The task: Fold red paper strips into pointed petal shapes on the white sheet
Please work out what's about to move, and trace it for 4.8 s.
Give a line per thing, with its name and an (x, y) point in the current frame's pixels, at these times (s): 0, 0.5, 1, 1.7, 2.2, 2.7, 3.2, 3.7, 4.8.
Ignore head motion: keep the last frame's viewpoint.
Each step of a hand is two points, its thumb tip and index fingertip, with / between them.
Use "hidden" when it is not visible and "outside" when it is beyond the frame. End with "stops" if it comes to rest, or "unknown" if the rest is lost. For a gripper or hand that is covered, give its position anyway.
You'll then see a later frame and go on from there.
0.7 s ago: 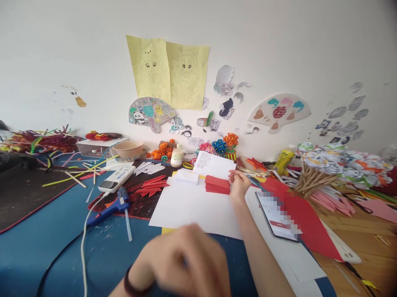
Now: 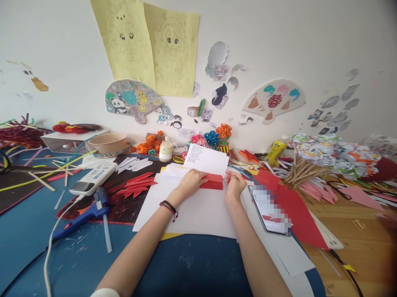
red paper strip: (212, 178) (212, 178) (202, 180) (195, 198) (190, 203) (191, 206) (187, 205) (189, 202) (190, 202)
left hand: (209, 180)/(206, 180) (202, 178)/(203, 182) (192, 177)/(187, 185) (185, 200)/(181, 203) (182, 201)/(179, 206) (179, 207)/(188, 202) (181, 219)/(192, 208) (182, 218)/(191, 209) (184, 216)/(191, 207)
right hand: (231, 175)/(227, 173) (229, 178)/(224, 175) (219, 171)/(215, 170) (200, 190)/(197, 189) (195, 203)/(194, 209) (195, 202)/(194, 207) (197, 200)/(195, 203) (198, 219)/(190, 206) (200, 219)/(193, 207)

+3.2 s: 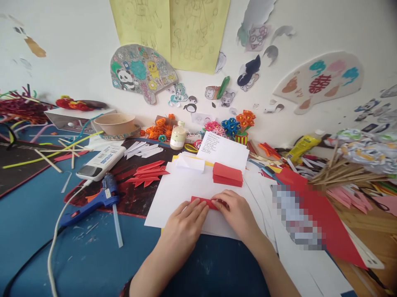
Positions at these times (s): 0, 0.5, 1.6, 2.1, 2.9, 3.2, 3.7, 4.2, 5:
red paper strip: (205, 203) (208, 201) (209, 200) (208, 199) (207, 198) (206, 196) (206, 195) (206, 196) (204, 194)
left hand: (200, 220)/(212, 208) (201, 220)/(210, 209) (203, 218)/(209, 206) (203, 217)/(209, 204) (202, 216)/(208, 203) (201, 216)/(207, 203) (196, 212)/(204, 199) (202, 201)/(203, 197) (208, 193)/(206, 195)
right hand: (216, 199)/(212, 201) (220, 223)/(210, 206) (221, 222)/(212, 206) (219, 223)/(211, 203) (221, 222)/(210, 201) (219, 222)/(209, 204) (219, 221)/(207, 203) (219, 223)/(205, 203) (214, 187)/(211, 191)

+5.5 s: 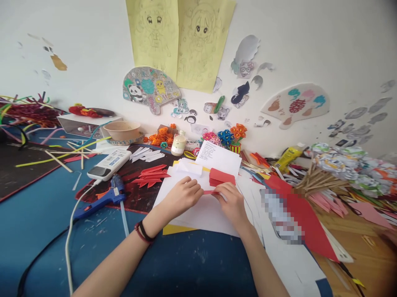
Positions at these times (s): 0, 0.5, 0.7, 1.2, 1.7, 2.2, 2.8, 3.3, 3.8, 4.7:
red paper strip: (208, 192) (202, 204) (200, 206) (199, 202) stops
left hand: (200, 192)/(197, 196) (199, 203)/(197, 207) (197, 201)/(194, 206) (195, 208)/(202, 201) (197, 218)/(204, 205) (197, 216)/(205, 204) (195, 217)/(205, 204) (196, 216)/(206, 205) (198, 216)/(205, 207) (178, 215)/(189, 204)
right hand: (215, 192)/(213, 195) (207, 204)/(208, 211) (206, 203)/(208, 210) (204, 199)/(206, 204) (205, 198)/(206, 201) (207, 199)/(207, 201) (217, 195)/(213, 195) (213, 221)/(204, 202) (211, 222)/(202, 201) (214, 227)/(202, 208)

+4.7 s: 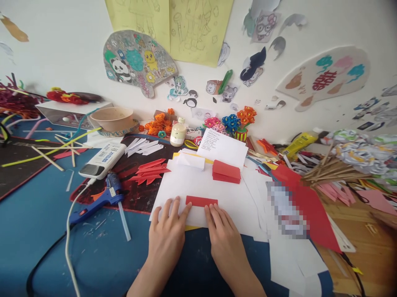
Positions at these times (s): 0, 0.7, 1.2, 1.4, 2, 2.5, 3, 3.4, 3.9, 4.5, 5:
red paper strip: (202, 201) (202, 202) (203, 202) (203, 202) (207, 201) (207, 191) (205, 195) (205, 193) (206, 193) (206, 192) (205, 200)
left hand: (179, 217)/(191, 204) (177, 218)/(188, 203) (176, 219)/(188, 203) (176, 218)/(188, 203) (201, 203)/(205, 202) (205, 193)/(200, 198) (198, 192)/(195, 197) (194, 187)/(192, 193) (194, 187)/(194, 193) (198, 187)/(197, 193) (198, 189)/(197, 197)
right hand: (217, 228)/(205, 207) (210, 224)/(198, 205) (230, 229)/(215, 209) (237, 230)/(220, 209) (235, 218)/(223, 205) (217, 192)/(209, 197) (221, 193)/(213, 198) (220, 191)/(214, 196) (223, 191)/(217, 195) (217, 193)/(211, 191) (214, 201)/(213, 209)

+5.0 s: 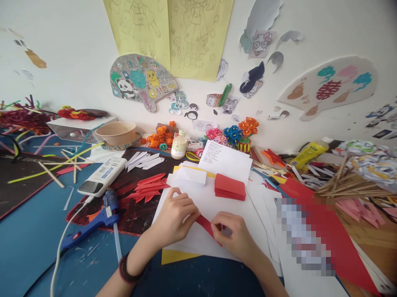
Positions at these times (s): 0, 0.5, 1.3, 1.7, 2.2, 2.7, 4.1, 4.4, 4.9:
red paper strip: (205, 224) (202, 200) (220, 209) (216, 211) (210, 222) (203, 215) (202, 217) stops
left hand: (198, 211)/(196, 219) (188, 195)/(186, 203) (215, 223)/(216, 215) (209, 212)/(206, 228) (207, 209)/(206, 214) (200, 203)/(196, 212) (201, 205)/(204, 202) stops
right hand: (216, 224)/(215, 234) (223, 213)/(219, 218) (217, 216)/(215, 211) (220, 213)/(217, 221) (214, 219)/(214, 229) (214, 211)/(213, 210) (212, 209)/(207, 198) stops

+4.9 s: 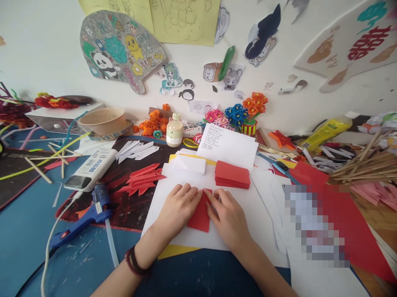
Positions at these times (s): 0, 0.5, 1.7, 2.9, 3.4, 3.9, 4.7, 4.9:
left hand: (197, 198)/(203, 192) (197, 199)/(202, 194) (198, 199)/(193, 201) (200, 200)/(201, 195) stops

